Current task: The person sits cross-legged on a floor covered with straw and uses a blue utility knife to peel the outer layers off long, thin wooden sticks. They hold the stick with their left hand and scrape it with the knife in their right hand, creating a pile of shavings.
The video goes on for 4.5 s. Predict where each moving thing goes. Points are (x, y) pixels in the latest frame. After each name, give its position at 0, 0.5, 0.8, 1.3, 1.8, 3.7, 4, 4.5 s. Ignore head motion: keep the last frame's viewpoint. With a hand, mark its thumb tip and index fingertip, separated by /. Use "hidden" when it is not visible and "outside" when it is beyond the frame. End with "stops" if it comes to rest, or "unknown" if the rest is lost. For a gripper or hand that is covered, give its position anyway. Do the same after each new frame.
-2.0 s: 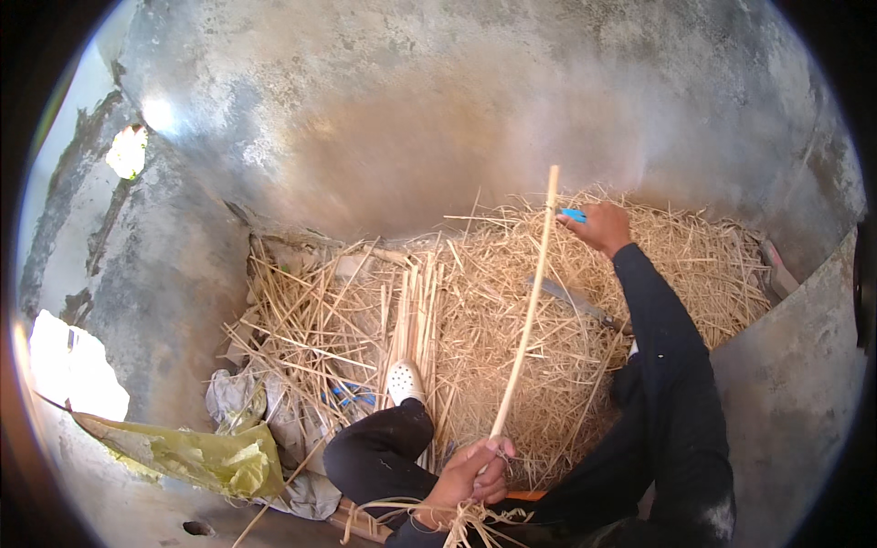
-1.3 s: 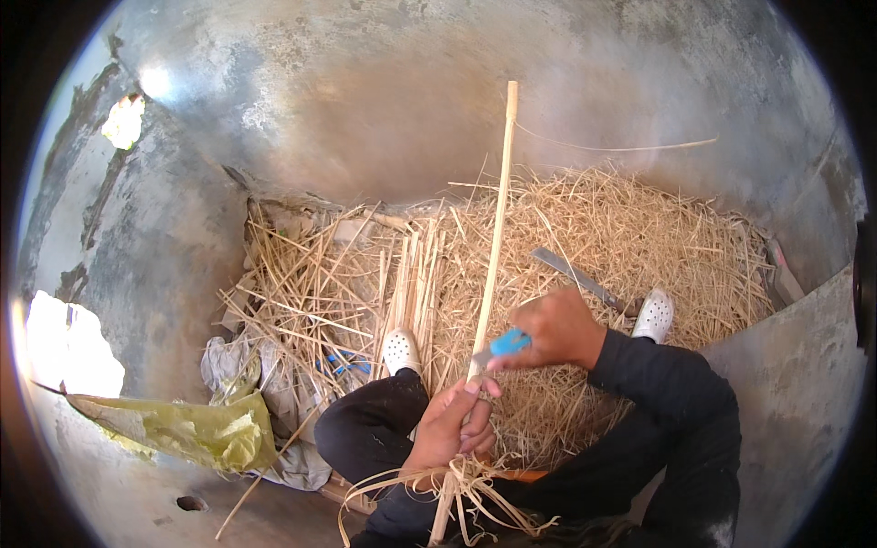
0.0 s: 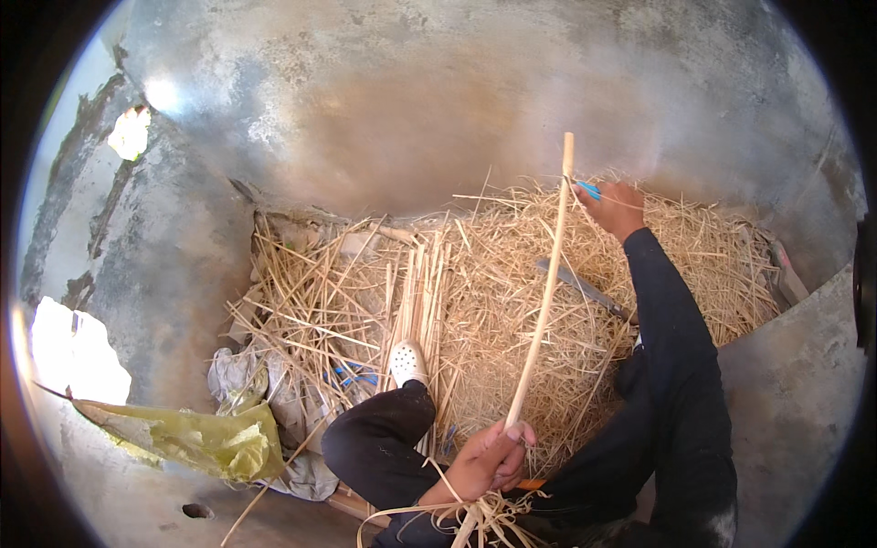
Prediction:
long thin wooden stick: (533, 351) (485, 325) (488, 325) (498, 327) (527, 353) (531, 339) (583, 393) (493, 311)
blue utility knife: (589, 189) (532, 302) (520, 325) (540, 261) (584, 190) (584, 202) (652, 168) (546, 303)
left hand: (513, 428)/(530, 438) (475, 390)/(497, 401) (484, 393)/(503, 401) (497, 405)/(511, 410) (512, 442)/(523, 447) (506, 454)/(517, 465) (505, 474)/(513, 485) (478, 393)/(501, 395)
right hand: (571, 193)/(604, 207) (518, 312)/(550, 308) (502, 358)/(542, 329) (518, 285)/(561, 274) (564, 192)/(592, 213) (564, 210)/(602, 217) (644, 163)/(649, 187) (536, 312)/(569, 308)

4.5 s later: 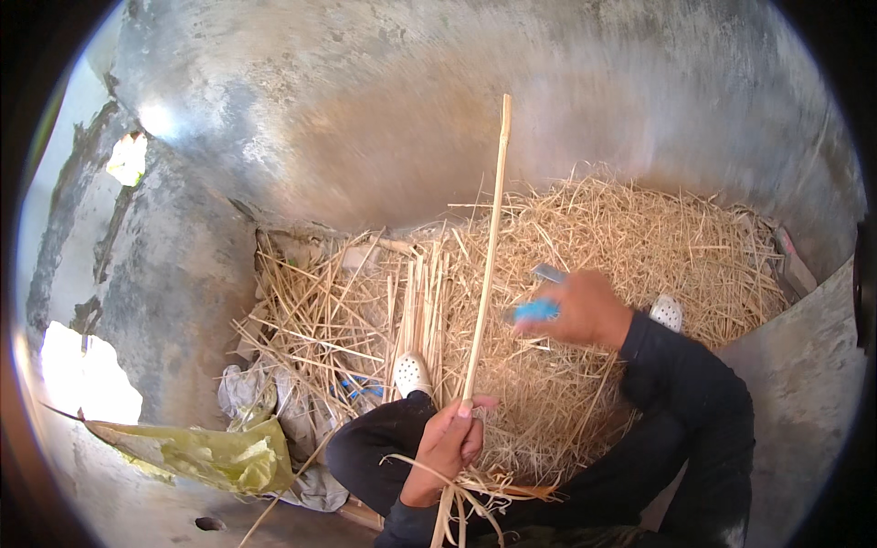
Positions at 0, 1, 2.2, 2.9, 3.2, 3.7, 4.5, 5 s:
long thin wooden stick: (481, 322) (498, 343) (484, 335) (486, 344) (469, 340) (491, 352) (519, 355) (509, 345)
blue utility knife: (536, 311) (533, 279) (513, 305) (527, 274) (494, 363) (538, 269) (589, 211) (573, 235)
left hand: (467, 405)/(493, 405) (493, 438)/(506, 430) (475, 434)/(470, 398) (471, 441)/(459, 405) (467, 436)/(453, 400) (472, 455)/(461, 421) (480, 478)/(474, 445) (476, 453)/(484, 427)
right hand: (524, 322)/(561, 314) (521, 294)/(559, 289) (493, 340)/(540, 318) (494, 327)/(542, 318) (481, 378)/(530, 348) (512, 299)/(554, 299) (567, 218)/(604, 237) (548, 246)/(591, 262)

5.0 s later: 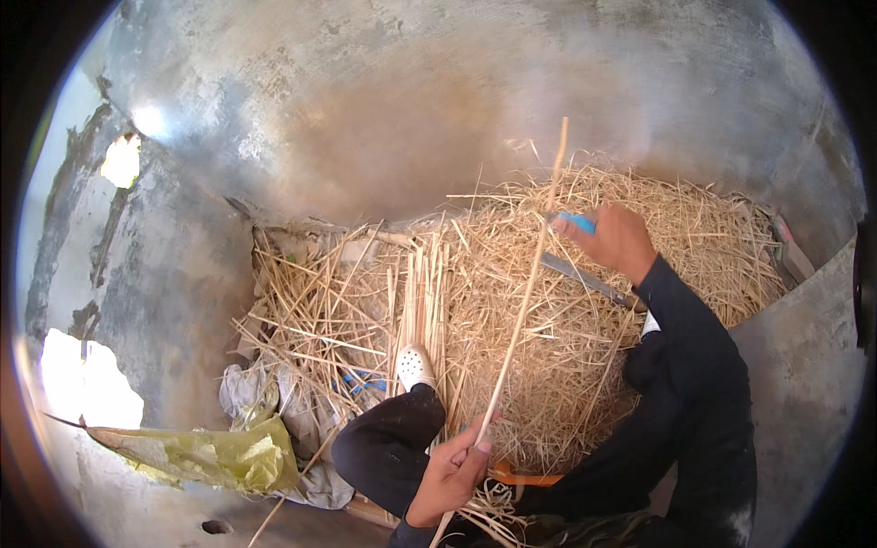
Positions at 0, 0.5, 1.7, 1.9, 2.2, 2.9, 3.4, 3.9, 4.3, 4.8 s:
long thin wooden stick: (517, 333) (490, 325) (473, 323) (488, 320) (495, 315) (493, 312) (491, 314) (489, 316) (503, 314) (536, 328)
blue utility knife: (577, 222) (503, 355) (505, 304) (532, 245) (533, 251) (523, 320) (520, 279) (511, 313) (529, 298) (590, 190)
left hand: (488, 443)/(494, 416) (476, 429)/(479, 399) (468, 438)/(466, 406) (471, 443)/(469, 411) (476, 451)/(475, 421) (475, 429)/(487, 400) unknown
right hand: (553, 233)/(595, 249) (493, 365)/(541, 342) (492, 316)/(540, 306) (505, 275)/(554, 275) (517, 273)/(559, 269) (506, 350)/(552, 324) (503, 297)/(548, 294) (497, 316)/(539, 301) (511, 329)/(553, 301) (569, 198)/(606, 214)

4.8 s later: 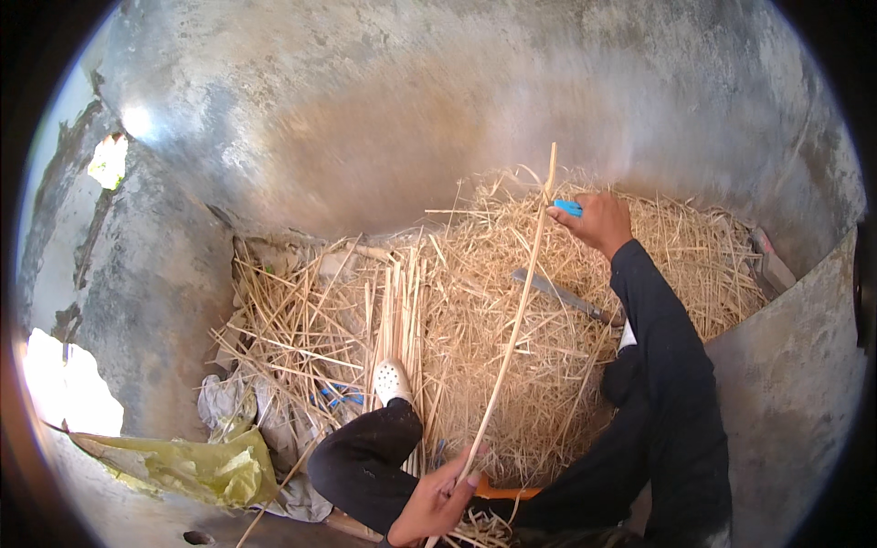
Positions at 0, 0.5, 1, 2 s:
long thin wooden stick: (511, 345) (491, 337) (449, 163) (502, 251)
blue utility knife: (567, 208) (511, 298) (487, 254) (524, 241)
left hand: (478, 477)/(482, 449) (471, 428)/(489, 407) (389, 380)/(380, 354) (491, 341)/(495, 340)
right hand: (545, 217)/(583, 232) (490, 296)/(511, 317) (498, 265)/(496, 256) (502, 246)/(508, 260)

